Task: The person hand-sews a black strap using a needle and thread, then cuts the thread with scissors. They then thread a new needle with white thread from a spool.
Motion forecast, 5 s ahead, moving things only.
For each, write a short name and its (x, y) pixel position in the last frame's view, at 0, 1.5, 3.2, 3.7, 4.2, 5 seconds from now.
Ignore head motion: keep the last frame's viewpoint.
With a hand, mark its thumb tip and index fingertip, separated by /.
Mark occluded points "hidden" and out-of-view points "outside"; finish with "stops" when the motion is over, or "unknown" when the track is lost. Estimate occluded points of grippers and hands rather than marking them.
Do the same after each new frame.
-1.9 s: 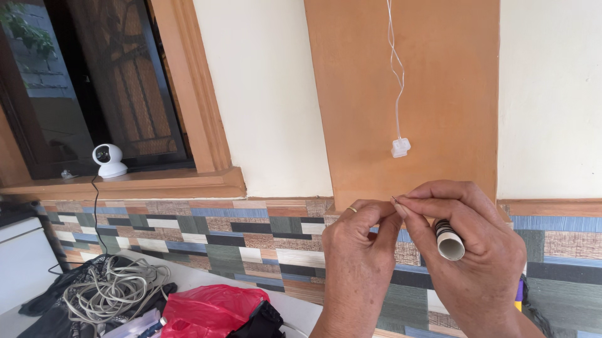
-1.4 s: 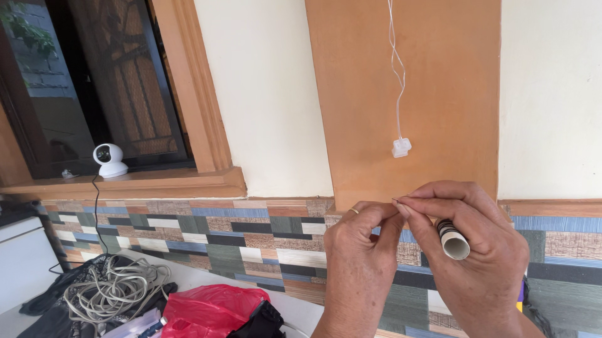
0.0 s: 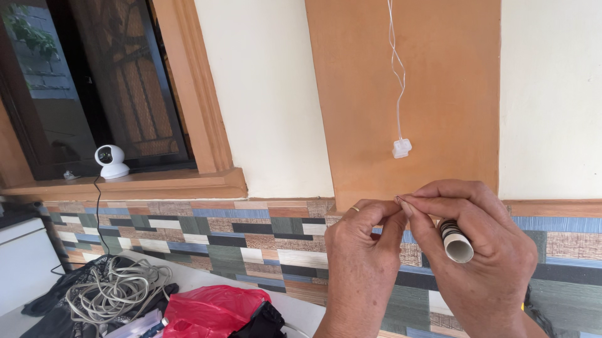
white tube spool with black thread: (456, 243) (453, 243) (508, 267) (499, 293) (497, 297) (489, 267)
sewing needle: (399, 201) (398, 204) hidden (400, 272) (404, 253) (384, 242)
left hand: (404, 212)/(409, 213) (399, 213)/(406, 216) (430, 299)/(443, 292) (402, 271)/(408, 259) (411, 247)/(416, 256) (395, 241)/(397, 241)
right hand: (410, 207)/(418, 205) (407, 213)/(411, 205) (444, 242)/(445, 243) (441, 254)/(440, 243) (441, 264)/(435, 241) (430, 241)/(426, 231)

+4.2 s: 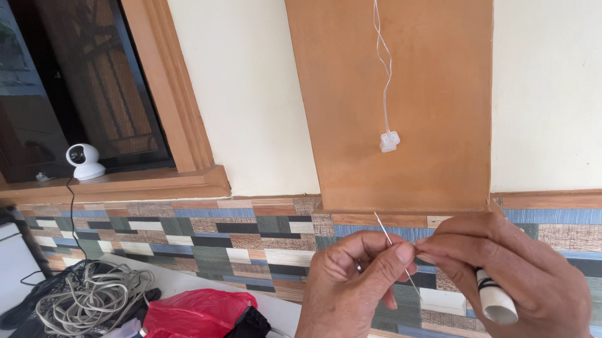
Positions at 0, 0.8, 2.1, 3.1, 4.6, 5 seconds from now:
white tube spool with black thread: (495, 299) (486, 266) (464, 262) (459, 261) (454, 229) (443, 241)
sewing needle: (397, 253) (376, 242) (394, 221) (397, 218) (381, 234) (371, 236)
left hand: (404, 248)/(409, 256) (388, 240)/(389, 240) (403, 230)/(402, 225) (400, 227)/(400, 219) (386, 236)/(385, 214) (371, 224)/(376, 218)
right hand: (435, 264)/(429, 240) (423, 240)/(419, 229) (410, 227)/(416, 218) (409, 225)/(414, 218) (401, 217)/(402, 216) (401, 225)/(402, 216)

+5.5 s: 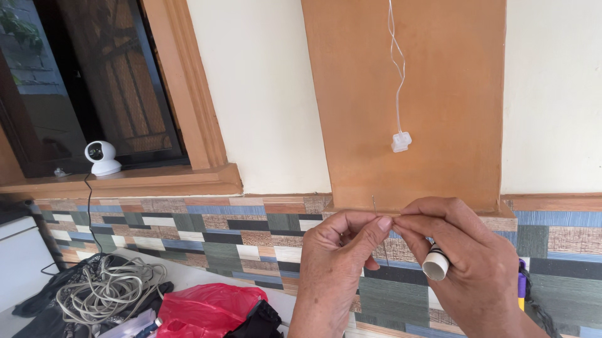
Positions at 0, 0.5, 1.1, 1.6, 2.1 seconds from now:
white tube spool with black thread: (436, 263) (454, 256) (463, 250) (460, 256) (455, 256)
sewing needle: (380, 230) (380, 229) (389, 220) (392, 219) (393, 217)
left hand: (386, 221)/(389, 224) (385, 218)/(394, 226) (400, 228)/(399, 222) (400, 226)/(400, 218) (399, 225)/(397, 217)

